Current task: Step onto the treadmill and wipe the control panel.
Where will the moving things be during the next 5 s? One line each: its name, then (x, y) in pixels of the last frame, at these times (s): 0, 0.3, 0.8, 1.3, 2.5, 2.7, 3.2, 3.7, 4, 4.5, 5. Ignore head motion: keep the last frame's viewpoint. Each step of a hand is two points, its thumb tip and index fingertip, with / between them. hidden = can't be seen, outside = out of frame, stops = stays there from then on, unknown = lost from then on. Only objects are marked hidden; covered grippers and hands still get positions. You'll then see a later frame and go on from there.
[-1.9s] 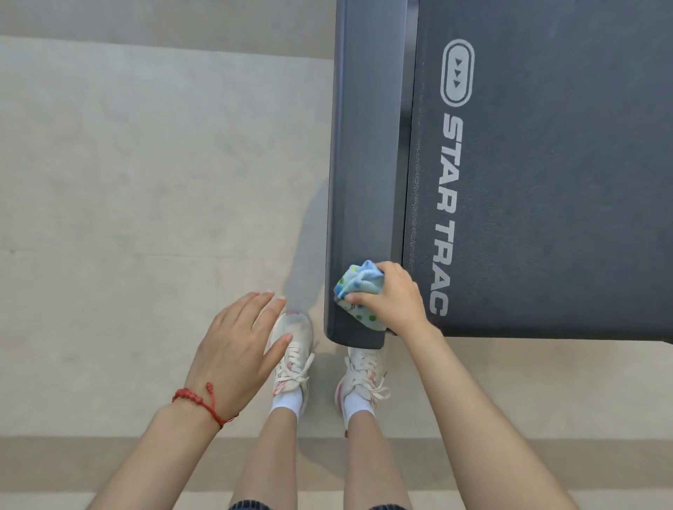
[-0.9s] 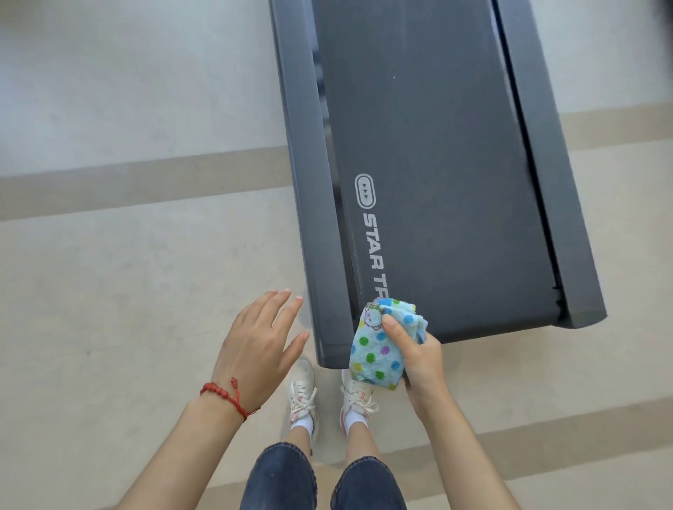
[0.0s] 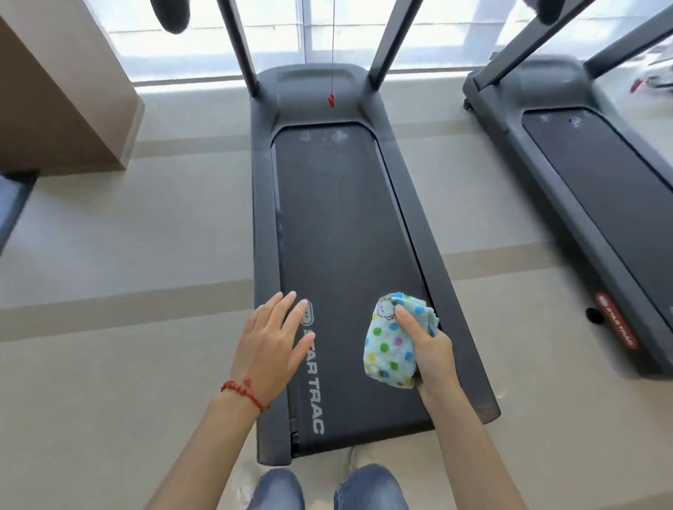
blue polka-dot cloth: (395, 340) (449, 287) (457, 228) (423, 88) outside outside outside outside outside outside outside
left hand: (312, 318)/(299, 308) (367, 278)/(342, 272) (374, 212)/(349, 214) (359, 74)/(340, 97) outside outside outside outside outside outside outside
right hand: (392, 311)/(394, 314) (440, 262)/(438, 264) (449, 206)/(445, 210) (415, 78)/(409, 95) outside outside outside outside outside outside outside

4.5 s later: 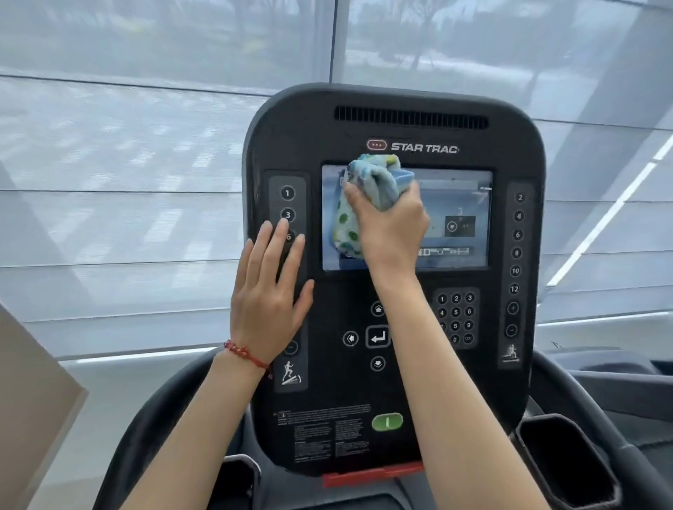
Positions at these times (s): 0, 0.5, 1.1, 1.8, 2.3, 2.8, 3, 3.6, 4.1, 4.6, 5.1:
blue polka-dot cloth: (368, 198) (398, 184) (388, 175) (426, 203) (356, 218) (483, 223) (438, 202) (502, 185) (372, 218) (292, 225) (278, 181)
left hand: (305, 268)/(296, 232) (303, 270)/(296, 233) (304, 269)/(297, 233) (305, 271)/(297, 232) (303, 271)/(296, 234) (303, 271)/(297, 234) (303, 270)/(297, 234) (302, 271)/(296, 235) (293, 279)/(287, 244) (278, 335)/(266, 296) (273, 364)/(262, 324)
right hand: (346, 179)/(377, 185) (377, 176)/(403, 177) (366, 149)/(394, 172) (402, 185)/(433, 203) (329, 211)/(372, 219) (462, 204)/(492, 219) (415, 188)/(446, 201) (485, 169)/(514, 182) (345, 207)/(377, 215) (270, 220)/(310, 221) (251, 175)/(298, 181)

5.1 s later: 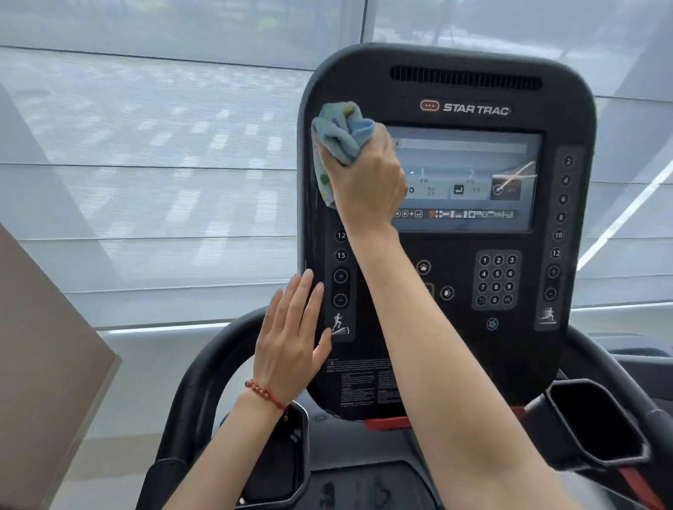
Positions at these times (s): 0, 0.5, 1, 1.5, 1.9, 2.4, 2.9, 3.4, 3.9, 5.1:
blue polka-dot cloth: (339, 140) (367, 250) (449, 259) (418, 281) (444, 298) (462, 327) (356, 354) (542, 343) (461, 318) (577, 276)
left hand: (324, 318)/(316, 279) (326, 318)/(318, 281) (333, 308)/(327, 272) (326, 318)/(321, 279) (328, 316)/(322, 279) (329, 323)/(324, 286) (327, 332)/(325, 295) (354, 331)/(352, 294) (379, 327)/(377, 291) (443, 304)/(440, 267)
right hand: (314, 133)/(356, 141) (349, 242)/(383, 242) (429, 242)/(453, 256) (421, 257)/(431, 276) (447, 273)/(449, 296) (466, 303)/(468, 325) (357, 333)/(371, 348) (556, 326)/(560, 345) (456, 295)/(467, 314) (583, 254)/(578, 272)

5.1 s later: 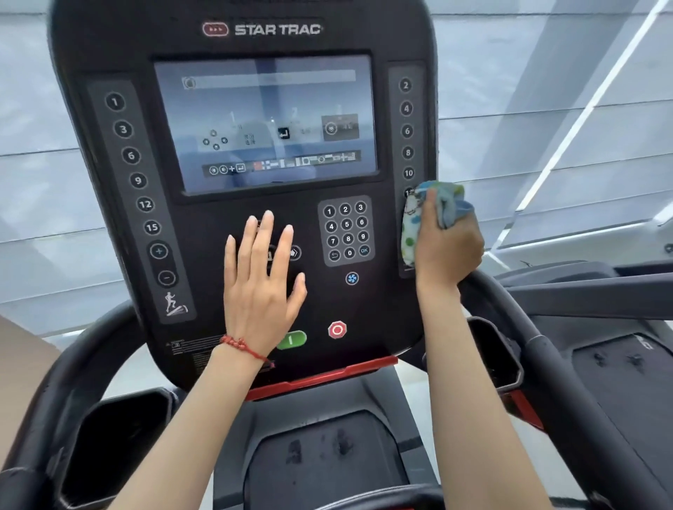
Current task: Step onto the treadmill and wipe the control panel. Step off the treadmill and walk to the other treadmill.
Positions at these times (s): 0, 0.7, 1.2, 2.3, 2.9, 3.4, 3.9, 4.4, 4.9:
blue polka-dot cloth: (433, 213) (412, 61) (412, 223) (552, 508) hidden hidden hidden hidden hidden
left hand: (293, 263)/(281, 224) (298, 263)/(288, 224) (298, 268)/(287, 229) (417, 413)/(425, 362) outside unknown
right hand: (430, 189)/(440, 210) (405, 31)/(429, 54) (403, 202)/(418, 219) (591, 464)/(579, 482) unknown

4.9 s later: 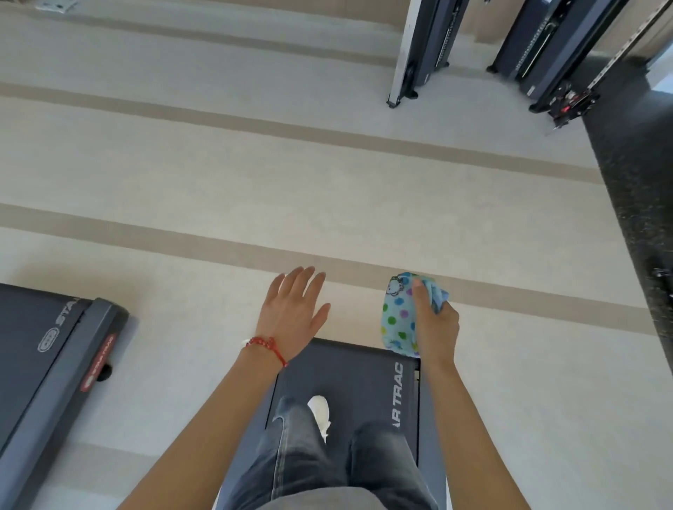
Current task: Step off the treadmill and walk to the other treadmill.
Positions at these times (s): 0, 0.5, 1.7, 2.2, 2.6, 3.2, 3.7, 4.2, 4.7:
blue polka-dot cloth: (408, 312) (433, 203) (376, 101) (309, 87) (238, 94) (131, 75) (44, 52) outside outside
left hand: (324, 298)/(315, 278) (357, 195)/(346, 185) (332, 105)/(323, 104) (282, 108)/(269, 113) (216, 120)/(204, 127) (106, 101)/(96, 111) (29, 82)/(22, 96) outside outside
right hand: (416, 282)/(412, 297) (441, 178)/(437, 191) (376, 84)/(374, 92) (298, 73)/(302, 81) (223, 86)/(229, 91) (114, 67)/(120, 72) (24, 44)/(33, 50) outside outside

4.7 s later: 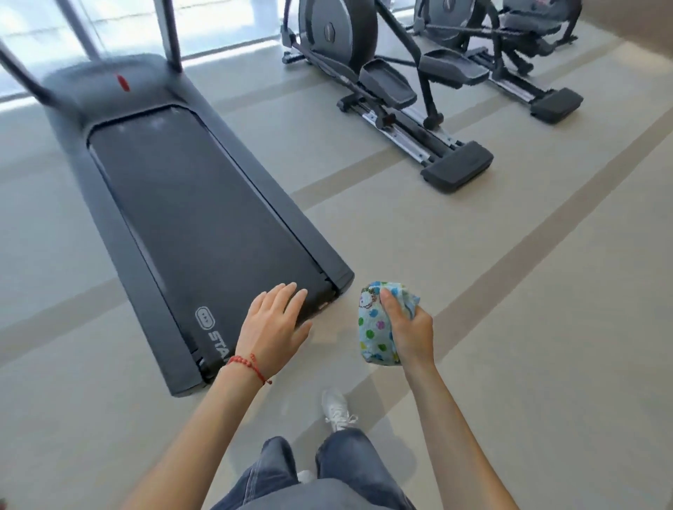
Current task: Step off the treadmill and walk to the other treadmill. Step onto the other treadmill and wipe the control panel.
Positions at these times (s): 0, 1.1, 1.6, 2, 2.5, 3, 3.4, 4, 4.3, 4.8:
blue polka-dot cloth: (383, 322) (239, 170) (208, 99) (167, 1) outside outside outside outside outside outside
left hand: (309, 321)/(298, 300) (179, 205)/(159, 187) (156, 124)/(144, 124) (115, 18)/(104, 23) outside outside outside outside outside outside
right hand: (381, 290)/(380, 299) (226, 149)/(231, 159) (197, 80)/(202, 87) outside outside outside outside outside outside outside

